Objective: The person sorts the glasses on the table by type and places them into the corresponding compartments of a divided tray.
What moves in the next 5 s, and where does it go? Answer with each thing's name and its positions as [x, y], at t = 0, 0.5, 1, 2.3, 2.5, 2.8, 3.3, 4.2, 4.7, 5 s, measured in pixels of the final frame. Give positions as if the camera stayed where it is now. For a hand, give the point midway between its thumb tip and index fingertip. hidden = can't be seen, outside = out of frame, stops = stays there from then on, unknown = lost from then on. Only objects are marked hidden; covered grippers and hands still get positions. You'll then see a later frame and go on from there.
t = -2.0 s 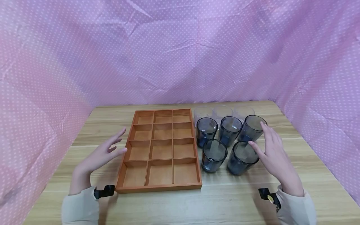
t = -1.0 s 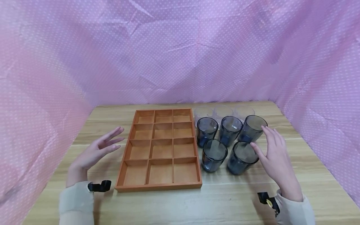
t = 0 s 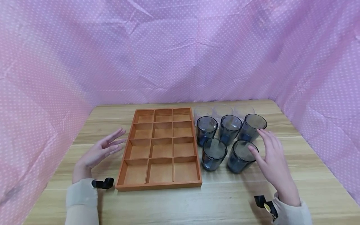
left hand: [116, 139] [117, 142] [121, 145] [123, 147] stops
right hand: [253, 138] [250, 145] [240, 149] [220, 152] [219, 152] [218, 151] [217, 151] [213, 154] [216, 151] [214, 146]

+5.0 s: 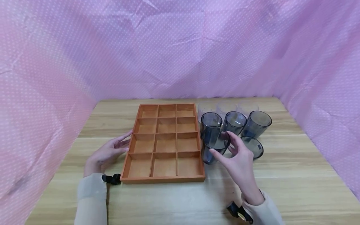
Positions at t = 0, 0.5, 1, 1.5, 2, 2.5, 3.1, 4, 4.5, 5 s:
smoky gray glass tumbler: [215, 146] [202, 139] [188, 133] [178, 131] [169, 125] [160, 121] [154, 117] [147, 114] [145, 114] [145, 117]
right hand: [218, 143] [206, 134] [191, 127] [179, 123] [169, 117] [159, 113] [152, 109] [144, 107] [141, 107] [142, 109]

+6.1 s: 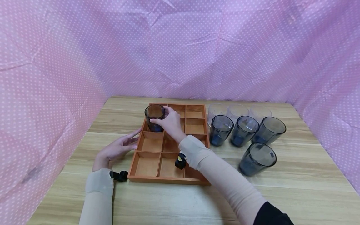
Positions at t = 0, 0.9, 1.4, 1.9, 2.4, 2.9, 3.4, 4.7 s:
right hand: [154, 114] [153, 114] [154, 113] [157, 116] [162, 118] [167, 123] [173, 125] [191, 139]

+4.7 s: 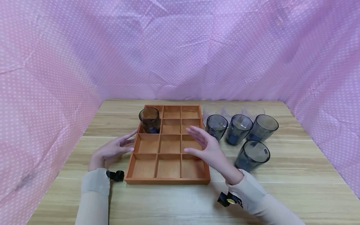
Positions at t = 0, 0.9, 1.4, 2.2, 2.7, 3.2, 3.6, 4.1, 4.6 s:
smoky gray glass tumbler: [252, 157] [252, 157] [252, 157] [252, 157] [252, 156] [252, 156] [252, 157] [247, 154] [237, 150]
right hand: [186, 138] [224, 140] [250, 142] [264, 148] [260, 151] [258, 152] [257, 153] [253, 150] [240, 145]

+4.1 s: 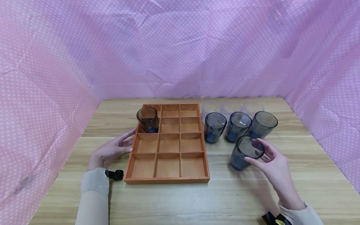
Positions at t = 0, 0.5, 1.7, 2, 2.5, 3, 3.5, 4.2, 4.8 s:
smoky gray glass tumbler: [246, 153] [236, 149] [203, 137] [196, 133] [186, 126] [181, 120] [177, 115] [171, 115] [171, 118]
right hand: [252, 149] [239, 144] [205, 131] [197, 126] [186, 118] [180, 112] [176, 107] [170, 107] [170, 111]

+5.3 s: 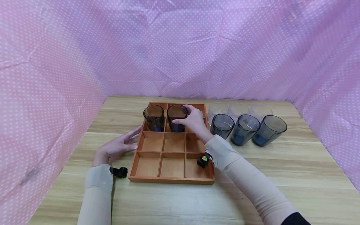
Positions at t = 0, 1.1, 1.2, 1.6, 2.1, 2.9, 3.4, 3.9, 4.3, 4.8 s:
right hand: [177, 112] [177, 114] [178, 114] [181, 115] [188, 119] [211, 116] [223, 117] [226, 120] [226, 122] [227, 125]

